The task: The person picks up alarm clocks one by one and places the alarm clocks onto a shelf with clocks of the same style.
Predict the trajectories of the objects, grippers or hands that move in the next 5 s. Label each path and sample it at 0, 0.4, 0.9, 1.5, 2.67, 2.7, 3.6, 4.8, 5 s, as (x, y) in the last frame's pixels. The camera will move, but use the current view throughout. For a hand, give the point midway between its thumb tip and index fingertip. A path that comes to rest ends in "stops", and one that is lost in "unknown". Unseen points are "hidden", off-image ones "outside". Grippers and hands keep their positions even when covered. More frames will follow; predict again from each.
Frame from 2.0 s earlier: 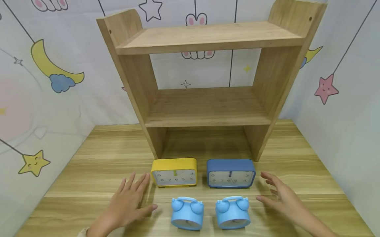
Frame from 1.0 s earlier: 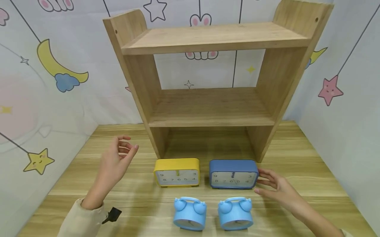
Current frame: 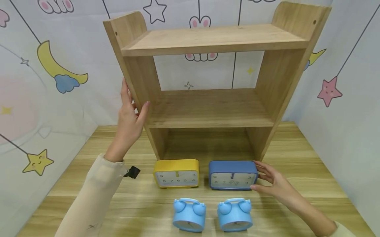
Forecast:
dark blue rectangular alarm clock: (233, 176) (233, 176) (233, 176) (233, 175) (233, 167) (234, 167) (236, 147) (242, 103) (240, 97)
right hand: (248, 171) (247, 171) (247, 169) (246, 168) (250, 157) (250, 157) (256, 135) (265, 96) (264, 89)

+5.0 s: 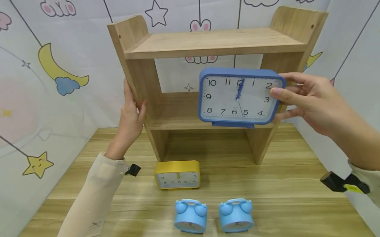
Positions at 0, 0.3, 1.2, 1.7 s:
dark blue rectangular alarm clock: (241, 97) (235, 89) (211, 55) (199, 35)
right hand: (264, 89) (260, 81) (244, 44) (231, 24)

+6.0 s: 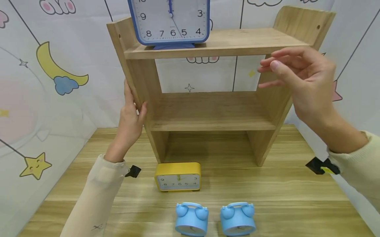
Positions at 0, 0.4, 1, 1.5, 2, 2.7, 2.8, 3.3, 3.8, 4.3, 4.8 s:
right hand: (267, 63) (269, 93) (262, 119) (253, 134) (241, 152) (230, 163) (229, 165) (217, 168) (208, 166) (195, 168) (190, 170)

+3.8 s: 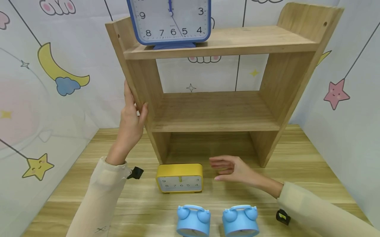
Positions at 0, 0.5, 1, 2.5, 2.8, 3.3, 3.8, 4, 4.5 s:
yellow rectangular alarm clock: (180, 178) (180, 178) (179, 178) (190, 172) (195, 171) (200, 169) (208, 168) (212, 166) (222, 162)
right hand: (210, 168) (197, 169) (192, 171) (202, 164) (207, 163) (213, 160) (221, 158) (225, 157) (236, 152)

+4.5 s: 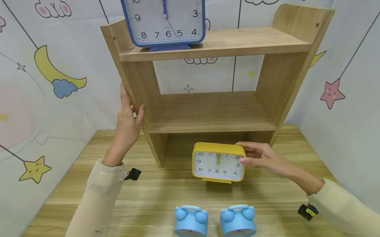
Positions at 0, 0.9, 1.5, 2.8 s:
yellow rectangular alarm clock: (218, 163) (230, 153) (235, 140) (256, 82)
right hand: (233, 153) (247, 141) (253, 128) (287, 65)

